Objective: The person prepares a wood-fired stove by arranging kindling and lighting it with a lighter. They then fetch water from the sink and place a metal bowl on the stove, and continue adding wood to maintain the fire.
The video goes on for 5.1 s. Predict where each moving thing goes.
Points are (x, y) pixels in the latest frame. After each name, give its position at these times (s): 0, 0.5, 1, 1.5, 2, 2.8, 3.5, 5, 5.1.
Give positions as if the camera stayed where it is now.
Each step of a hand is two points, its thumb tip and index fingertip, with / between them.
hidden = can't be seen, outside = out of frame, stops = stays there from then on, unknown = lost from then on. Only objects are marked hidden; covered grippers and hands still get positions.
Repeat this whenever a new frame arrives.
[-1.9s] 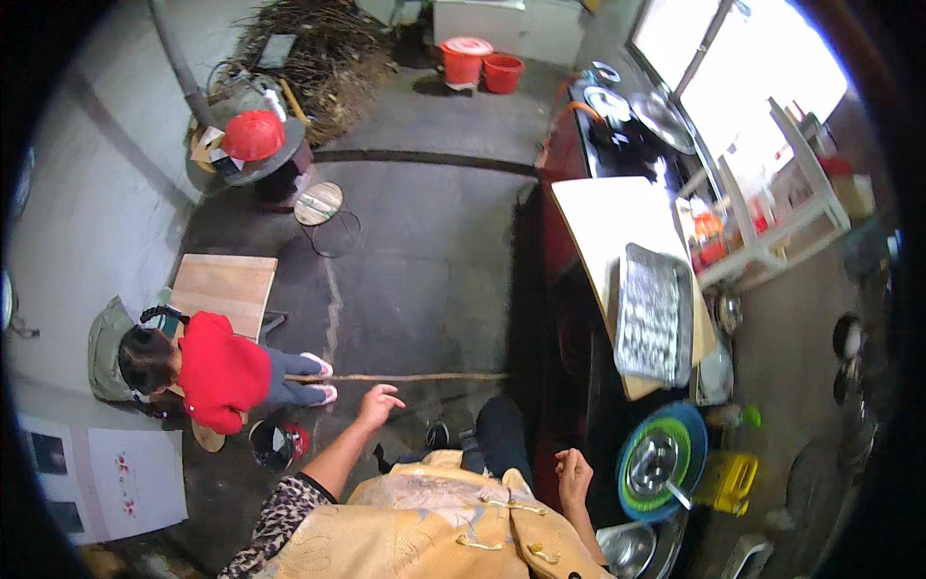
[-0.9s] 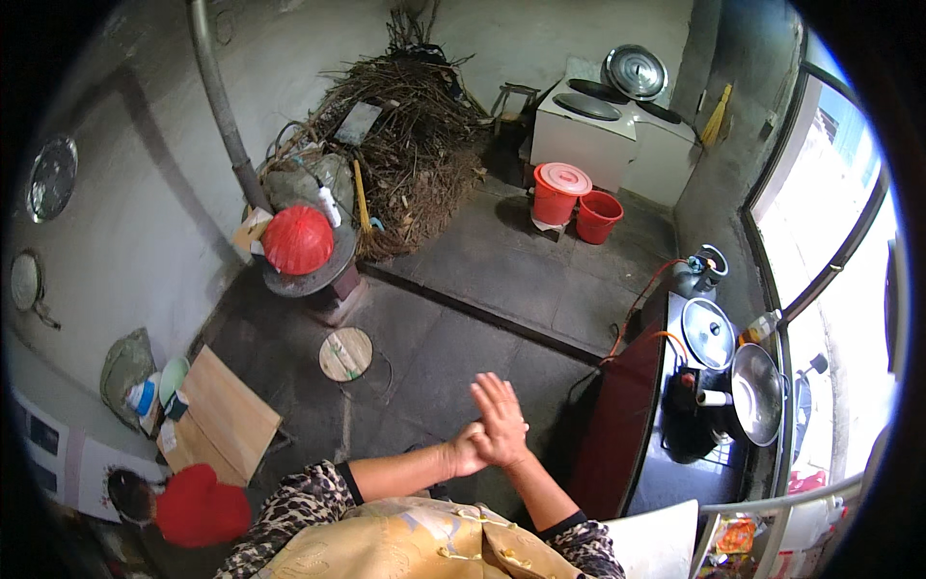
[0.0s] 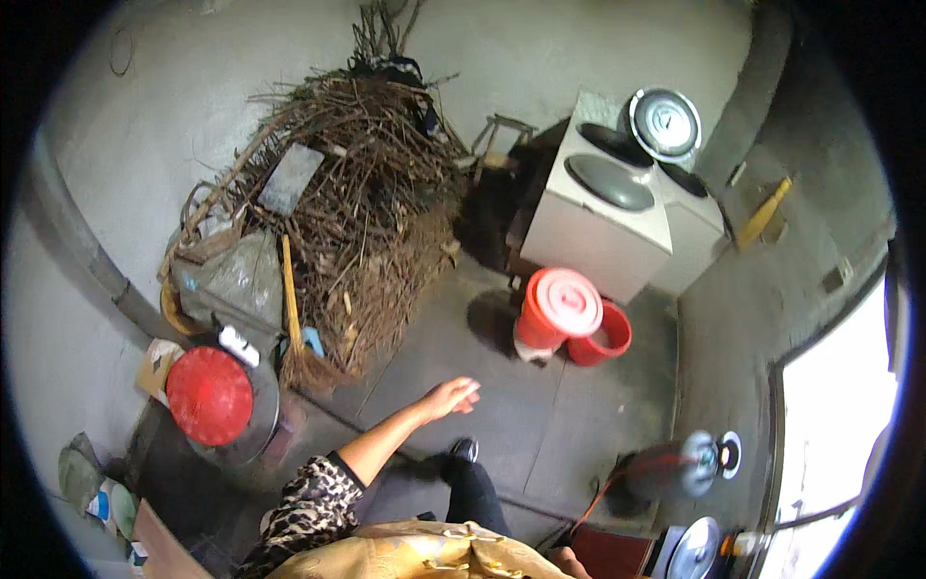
left hand: (468, 388)/(476, 394) (319, 442)/(313, 451) (376, 290)/(372, 289) (433, 180)/(431, 184) (411, 191)/(407, 197) (425, 141)/(421, 147) (442, 129)/(440, 132) (496, 140)/(499, 144) (495, 139)/(496, 145)
right hand: (542, 531)/(543, 533) (559, 329)/(560, 334) (542, 265)/(540, 273) (551, 228)/(550, 232) (535, 141)/(535, 142) (521, 132)/(520, 137) (526, 120)/(527, 122) (508, 134)/(509, 137) (508, 133)/(508, 136)

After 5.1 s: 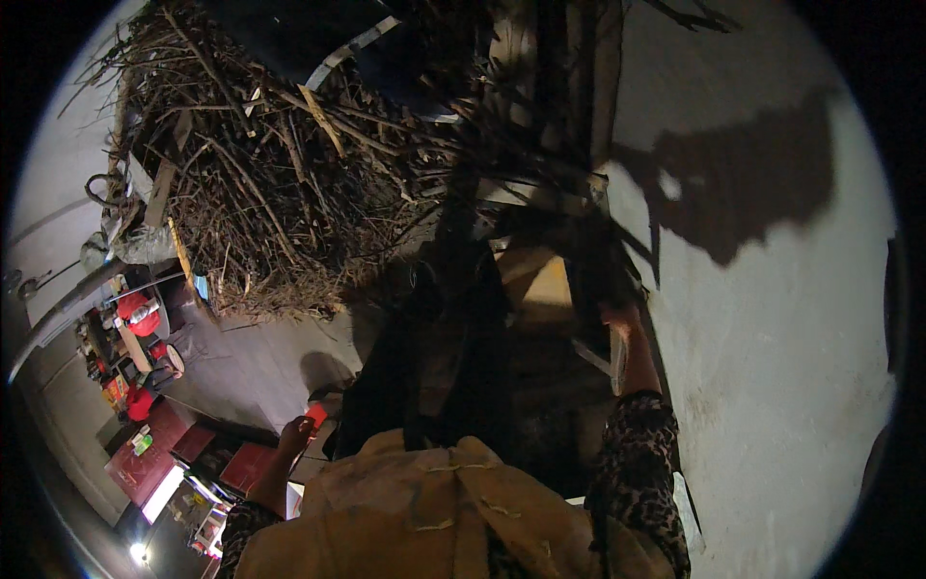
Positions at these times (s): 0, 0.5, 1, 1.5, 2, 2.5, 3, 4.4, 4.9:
small wooden chair: (553, 285) (548, 312) (466, 370) (425, 346) (402, 351) (416, 321) (413, 258) (392, 267) (392, 267)
left hand: (312, 422)/(313, 421) (312, 389)/(317, 388) (286, 357)/(291, 358) (414, 285)/(419, 272) (447, 265)/(446, 253) (412, 305)/(416, 300) (357, 327)/(363, 319) (331, 324)/(343, 314) (279, 318)/(288, 312)
right hand: (596, 306)/(600, 300) (584, 343)/(585, 331) (540, 436)/(540, 409) (507, 490)/(527, 460) (474, 553)/(464, 508) (464, 380)/(469, 361) (445, 255)/(445, 235) (477, 286)/(487, 250) outside

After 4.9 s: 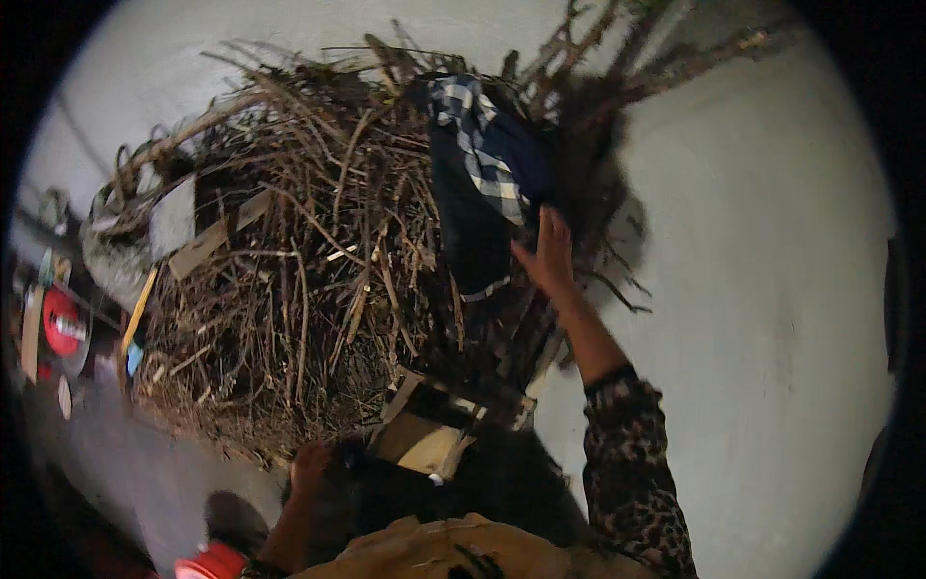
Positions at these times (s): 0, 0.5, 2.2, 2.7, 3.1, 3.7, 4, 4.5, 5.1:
blue and white checkered garment: (485, 174) (506, 183) (460, 470) (428, 519) (428, 519) (428, 519) (428, 519) (433, 482) (424, 502)
left hand: (320, 448)/(323, 446) (405, 538)/(401, 532) (472, 571)/(472, 559) (501, 575)/(503, 567) outside outside/(484, 575) outside/(481, 573) (479, 543)/(479, 537) (517, 478)/(484, 474)
right hand: (518, 246)/(548, 210) (541, 121)/(543, 105) (475, 381)/(467, 366) (502, 426)/(496, 419) (550, 422)/(546, 415) (528, 428)/(524, 422) (526, 423)/(523, 416) (497, 407)/(474, 396) (507, 461)/(516, 453)

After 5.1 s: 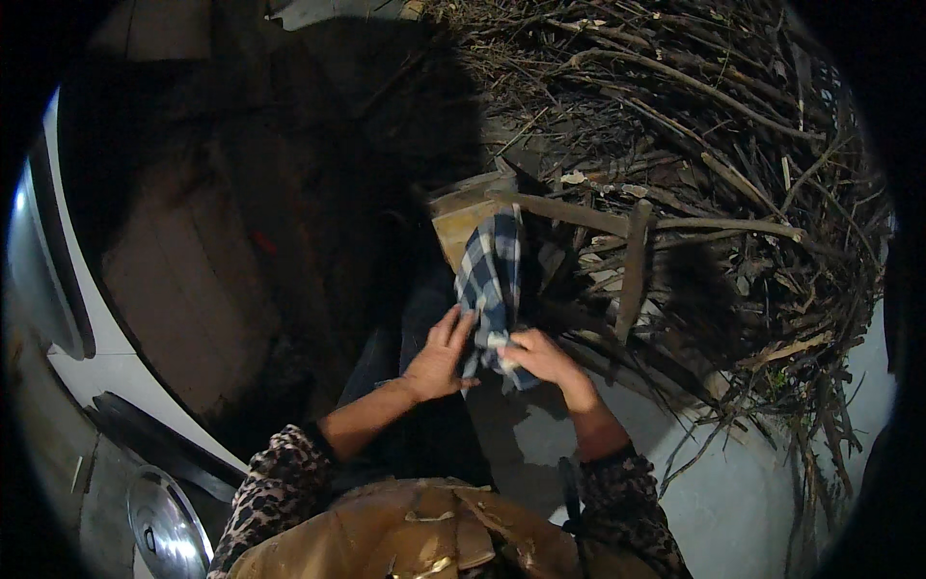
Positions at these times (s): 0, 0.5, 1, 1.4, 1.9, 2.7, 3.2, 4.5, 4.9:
blue and white checkered garment: (492, 297) (469, 283) (490, 247) (465, 236) (474, 221) (473, 259) (365, 485) (475, 306) (444, 253)
left hand: (473, 368)/(471, 319) (440, 270)/(469, 276) (436, 284)/(425, 275) (436, 303)/(432, 299) (425, 253)/(427, 249) (465, 344)/(471, 317) (484, 478)/(511, 462) (500, 362)/(506, 352) (445, 323)/(453, 316)
right hand: (500, 352)/(506, 356) (510, 309)/(517, 288) (553, 259)/(561, 249) (505, 262)/(535, 234) (603, 230)/(589, 215) (560, 242)/(583, 214) (628, 283)/(599, 277) (554, 309)/(551, 297) (475, 234)/(467, 193)

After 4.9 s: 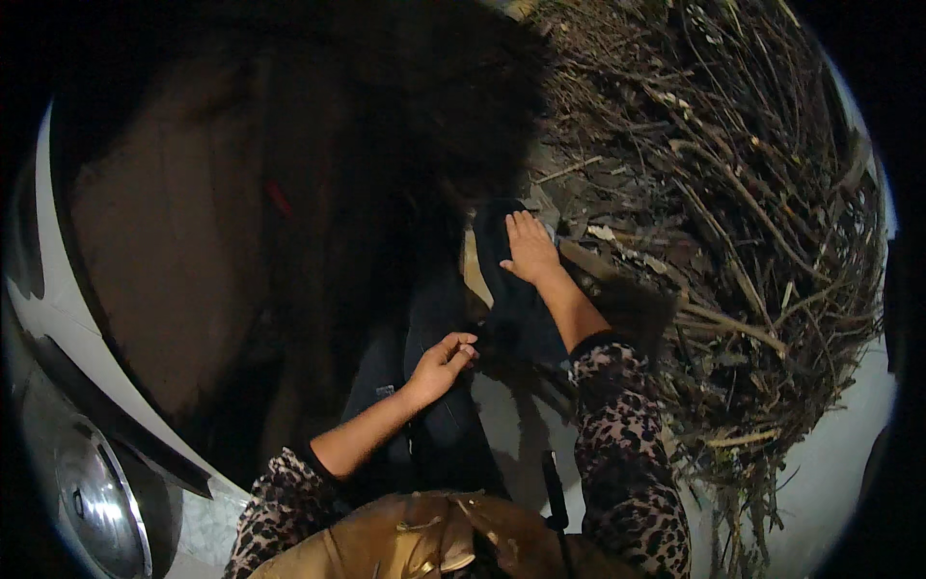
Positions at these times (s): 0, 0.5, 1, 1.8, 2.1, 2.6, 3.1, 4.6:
blue and white checkered garment: (517, 287) (523, 287) (529, 267) hidden hidden hidden hidden hidden
left hand: (470, 348)/(475, 341) (417, 294)/(426, 286) (378, 223)/(383, 202) (377, 358)/(376, 347) (399, 358)/(399, 353) (354, 346)/(350, 341) (295, 265)/(304, 277) (279, 263)/(273, 250)
right hand: (507, 258)/(514, 216) (515, 251)/(531, 224) (530, 243)/(542, 214) (525, 196)/(523, 180) (527, 149)/(527, 139) (488, 149)/(491, 133) (481, 139)/(480, 130) (510, 154)/(506, 141)

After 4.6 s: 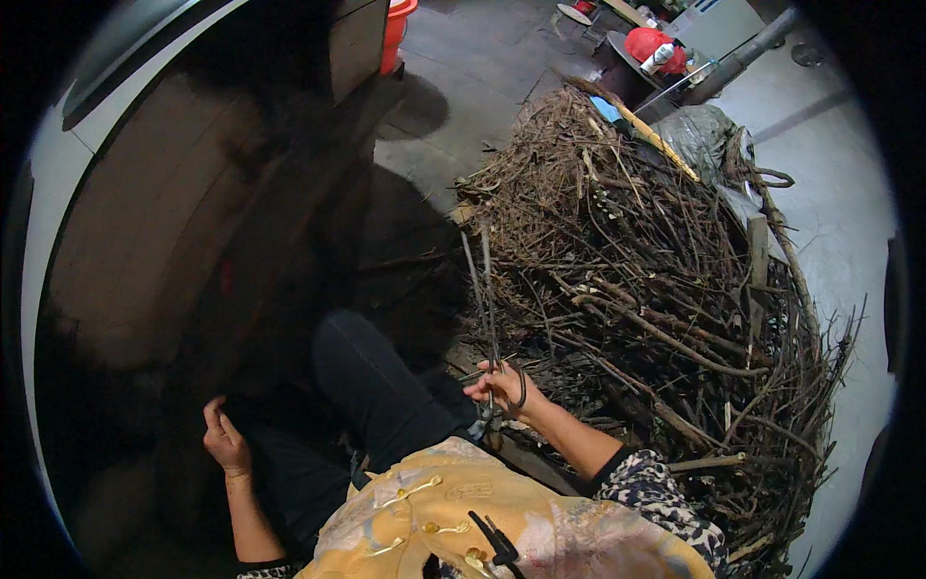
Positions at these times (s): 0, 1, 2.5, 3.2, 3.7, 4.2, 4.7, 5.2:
metal fire tongs: (488, 321) (525, 252) (510, 265) (502, 234) (486, 289) (444, 299) (452, 300) (444, 261)
bunch of dry kindling twigs: hidden hidden (505, 193) (491, 190) (468, 203) (384, 234) (330, 211) (320, 165)
red lighter: (227, 276) (227, 276) (227, 276) (227, 276) (227, 276) (227, 276) (214, 289) (205, 297)
left hand: (219, 413)/(218, 396) (220, 415)/(218, 400) (221, 419)/(219, 402) (224, 418)/(221, 402) (224, 413)/(221, 397) (221, 392)/(217, 377) (227, 283)/(217, 276) (230, 288)/(224, 286)
right hand: (485, 377)/(480, 365) (515, 267)/(513, 274) (508, 287)/(494, 286) (502, 255)/(497, 259) (485, 312)/(480, 314) (452, 330)/(446, 329) (483, 374)/(471, 363) (475, 340)/(467, 324)

